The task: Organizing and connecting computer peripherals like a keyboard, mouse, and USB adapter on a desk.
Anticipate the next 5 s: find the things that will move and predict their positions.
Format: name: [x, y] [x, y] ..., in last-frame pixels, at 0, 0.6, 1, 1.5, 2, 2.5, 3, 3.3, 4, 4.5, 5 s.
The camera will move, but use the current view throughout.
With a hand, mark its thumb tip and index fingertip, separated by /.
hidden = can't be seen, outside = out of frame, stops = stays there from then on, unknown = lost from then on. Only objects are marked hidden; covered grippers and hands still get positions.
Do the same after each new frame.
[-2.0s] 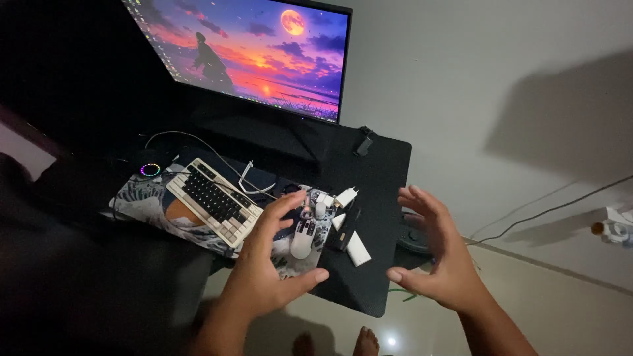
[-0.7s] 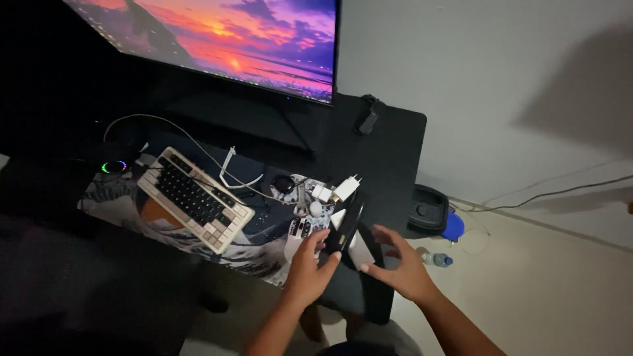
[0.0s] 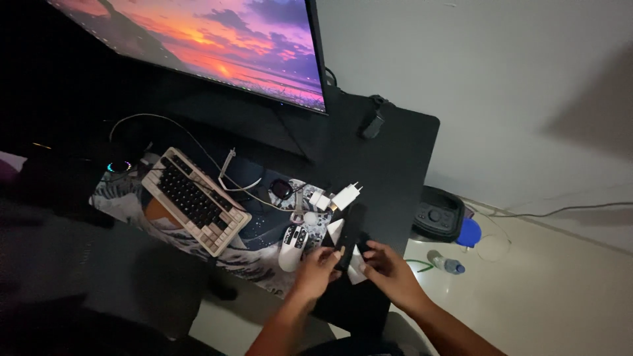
black power bank: [349, 237] [347, 213] [338, 149] [326, 150] stops
white power bank: [353, 258] [353, 258] [353, 258] [353, 258] [353, 258] [353, 258] [353, 258] [347, 250] [346, 253] [353, 255] [353, 204]
left hand: [339, 253]/[339, 251] [328, 254]/[331, 243] [296, 264]/[306, 264] [282, 265]/[289, 258] [283, 264]/[291, 260] [286, 265]/[294, 262] [310, 266]/[318, 261] [328, 268]/[333, 263] [346, 271]/[337, 253] [350, 261]/[356, 245] [326, 258]/[334, 245]
right hand: [362, 268]/[367, 243] [347, 229]/[352, 212] [329, 162]/[338, 153] [322, 159]/[330, 152] [322, 161]/[329, 160] [324, 164]/[333, 160] [350, 210]/[355, 204] [357, 267]/[372, 253] [343, 281]/[356, 257] [359, 282]/[360, 263] [355, 229]/[357, 216]

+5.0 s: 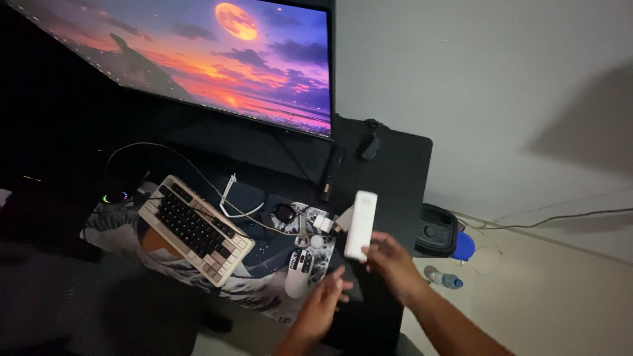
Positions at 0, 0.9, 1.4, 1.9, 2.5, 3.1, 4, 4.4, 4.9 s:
white power bank: [361, 225] [344, 178] [345, 178] [348, 183] stops
white charger with beige cable: [344, 220] [344, 220] [344, 220] [344, 222] [348, 217] [354, 232] [288, 308] [155, 311] outside
left hand: [338, 281]/[344, 268] [328, 307]/[333, 298] [329, 312]/[332, 299] [333, 310]/[336, 299] [334, 310]/[337, 298] [340, 314]/[341, 300] [278, 332]/[272, 301] outside/[139, 325] outside/[97, 335]
right hand: [366, 250]/[366, 237] [341, 195]/[354, 186] [341, 197]/[353, 187] [343, 198]/[353, 197] [350, 227]/[347, 204] [359, 243]/[353, 222] [293, 340]/[288, 277] [210, 351]/[198, 341] outside

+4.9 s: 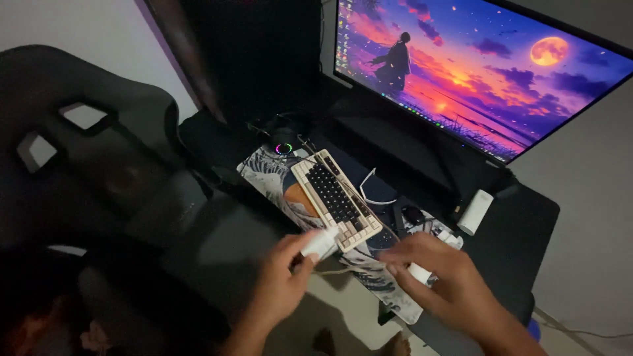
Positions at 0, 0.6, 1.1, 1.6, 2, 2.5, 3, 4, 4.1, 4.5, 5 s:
white charger with beige cable: [320, 244] [322, 239] [327, 252] [324, 210] [328, 224] [352, 277] [347, 239] [355, 235] [354, 235] [377, 268] [361, 235]
left hand: [313, 257]/[317, 230] [307, 250]/[312, 223] [321, 264]/[338, 247] [313, 221]/[318, 199] [321, 242]/[325, 217] [336, 277]/[353, 261] [331, 247]/[343, 226] [343, 249]/[343, 225] [341, 251]/[346, 226] [359, 278]/[373, 256] [351, 248]/[354, 225]
right hand: [391, 270]/[376, 253] [336, 275]/[322, 265] [347, 258]/[336, 256] [331, 254]/[319, 244] [353, 260]/[339, 248] [361, 234]/[358, 234] [354, 270]/[340, 278] [343, 298]/[328, 279] [348, 303]/[336, 292] [387, 248]/[380, 243] [353, 299]/[343, 288]

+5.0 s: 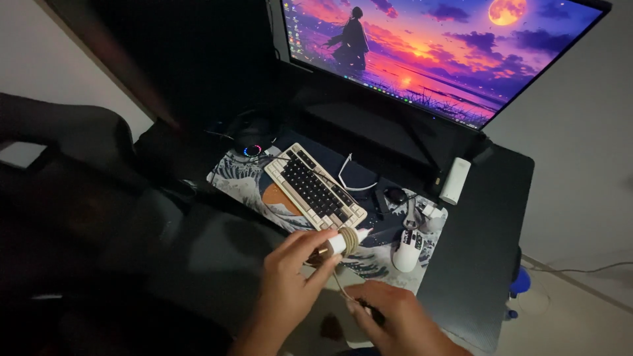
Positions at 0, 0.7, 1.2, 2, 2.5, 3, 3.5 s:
white charger with beige cable: [345, 240] [363, 253] [355, 279] [356, 278] [360, 276] [356, 274] [386, 288]
left hand: [336, 256]/[337, 231] [343, 269]/[346, 241] [347, 282]/[359, 265] [343, 259]/[361, 252] [357, 271]/[364, 265] [362, 281]/[364, 268] [393, 300]/[394, 277]
right hand: [348, 306]/[336, 295] [364, 277]/[356, 283] [363, 284]/[354, 270] [371, 264]/[375, 266] [383, 254]/[385, 256] [371, 262]/[372, 265] [417, 229]/[402, 234]

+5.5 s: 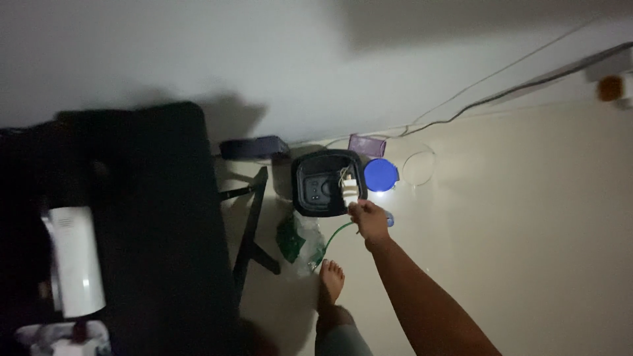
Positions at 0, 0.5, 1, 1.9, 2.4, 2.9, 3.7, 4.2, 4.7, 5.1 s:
white charger with black cable: [73, 347] [73, 347] [73, 347] [73, 347] [73, 347] [76, 347] outside outside outside outside
right hand: [352, 204]/[353, 207] [351, 201]/[354, 202] [312, 315]/[305, 306] outside outside outside/[54, 345] outside outside unknown

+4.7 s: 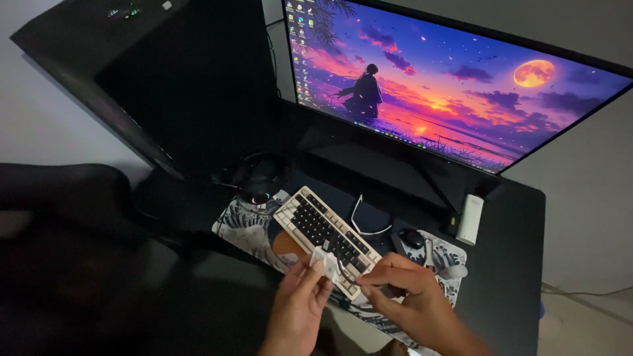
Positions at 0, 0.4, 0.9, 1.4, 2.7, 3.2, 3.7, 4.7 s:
white charger with black cable: [324, 264] [357, 290] [342, 244] [348, 265] [331, 264] [338, 261] [341, 252] [341, 246]
left hand: [318, 259]/[321, 253] [355, 295]/[356, 272] [343, 256]/[329, 244] [345, 281]/[344, 262] [321, 277]/[326, 255] [330, 274]/[331, 254] [338, 268]/[333, 247] [339, 262]/[336, 241]
right hand: [364, 289]/[354, 279] [381, 260]/[375, 252] [350, 295]/[342, 266] [371, 259]/[365, 251] [357, 262]/[344, 254] [350, 273]/[333, 279] [369, 304]/[344, 279] [343, 311]/[337, 284]

